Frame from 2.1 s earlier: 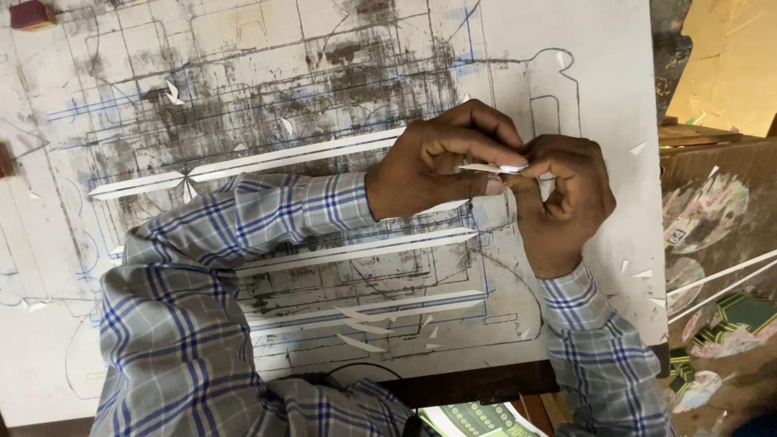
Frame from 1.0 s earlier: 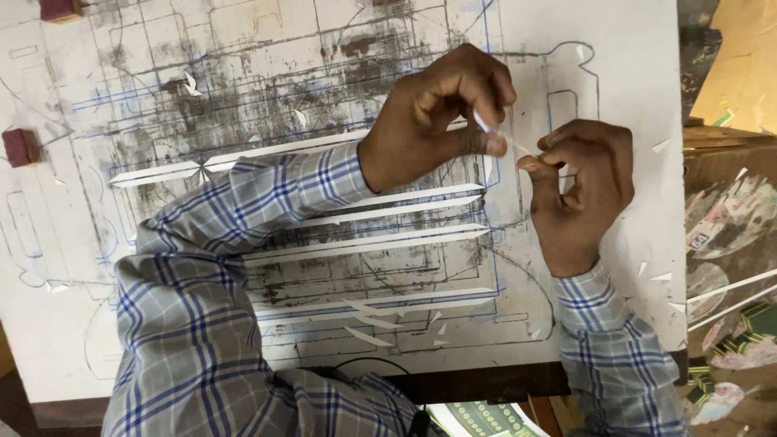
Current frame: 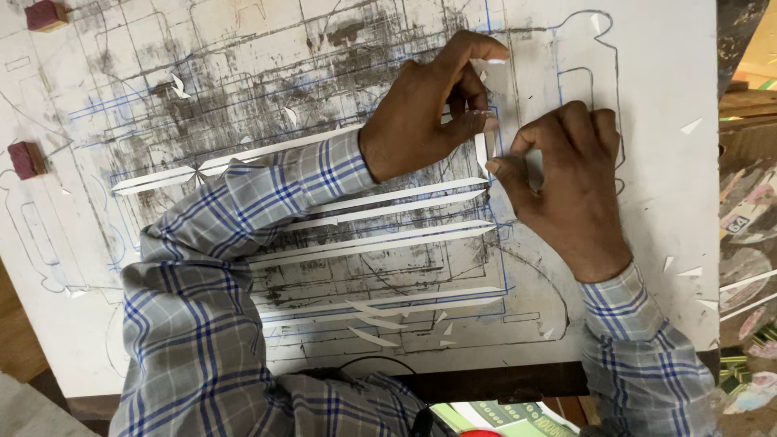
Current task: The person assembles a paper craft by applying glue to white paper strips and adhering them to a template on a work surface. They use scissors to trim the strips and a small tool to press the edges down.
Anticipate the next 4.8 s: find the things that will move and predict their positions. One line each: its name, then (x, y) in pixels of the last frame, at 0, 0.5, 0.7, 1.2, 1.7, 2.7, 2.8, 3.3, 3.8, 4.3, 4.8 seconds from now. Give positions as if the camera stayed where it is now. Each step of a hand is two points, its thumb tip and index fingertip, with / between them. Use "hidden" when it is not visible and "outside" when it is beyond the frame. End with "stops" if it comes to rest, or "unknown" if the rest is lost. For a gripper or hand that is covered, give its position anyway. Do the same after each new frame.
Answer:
left hand: (492, 118)/(500, 48) (489, 119)/(503, 53) (493, 123)/(503, 61) (482, 126)/(506, 63) (485, 114)/(501, 62) (499, 105)/(506, 48) (499, 105)/(506, 49) (497, 103)/(506, 49) (493, 106)/(504, 54) (488, 107)/(507, 52) (486, 105)/(506, 50)

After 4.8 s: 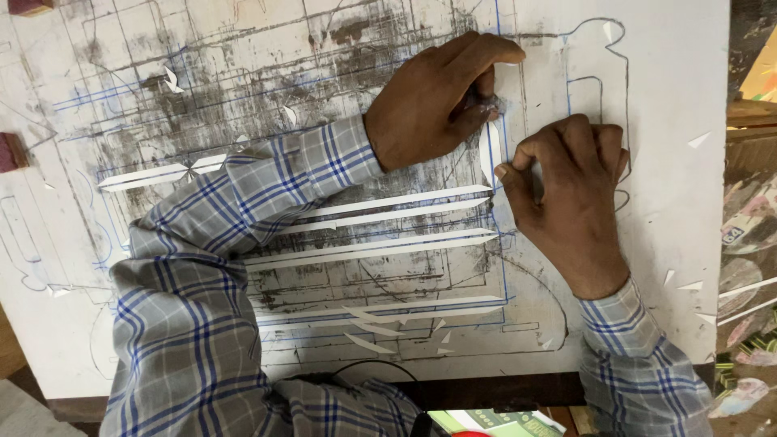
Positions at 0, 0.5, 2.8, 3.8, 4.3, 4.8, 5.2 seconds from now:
left hand: (491, 110)/(516, 56) (492, 110)/(513, 60) (505, 86)/(493, 76) (423, 53)/(419, 5) (431, 69)/(428, 29) (426, 59)/(427, 23) (401, 76)/(435, 29)
right hand: (503, 170)/(522, 169) (503, 170)/(523, 173) (432, 335)/(378, 323) unknown

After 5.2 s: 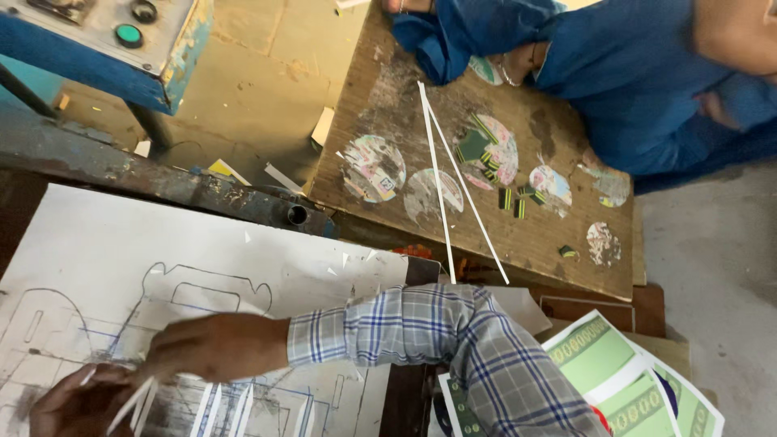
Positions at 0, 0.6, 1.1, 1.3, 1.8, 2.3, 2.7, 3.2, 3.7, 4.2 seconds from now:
short white paper strip: (130, 405) (123, 409) (126, 414) (132, 412) (128, 413) (125, 411) (119, 417) (117, 399) (124, 385) (131, 383)
left hand: (127, 395)/(108, 359) (141, 410)/(130, 387) (144, 411)/(146, 384) (150, 408)/(149, 381) (143, 422)/(148, 389) (124, 421)/(140, 381) (117, 416)/(123, 379) (97, 398)/(86, 373) (98, 389)/(69, 378) (116, 394)/(79, 393)
right hand: (186, 373)/(136, 384) (168, 385)/(149, 373) (172, 381)/(162, 371) (167, 386)/(146, 371) (164, 396)/(119, 370) (171, 390)/(121, 369) (173, 385)/(146, 377) (168, 377)/(146, 364) (160, 385)/(161, 360) (163, 383)/(161, 355)

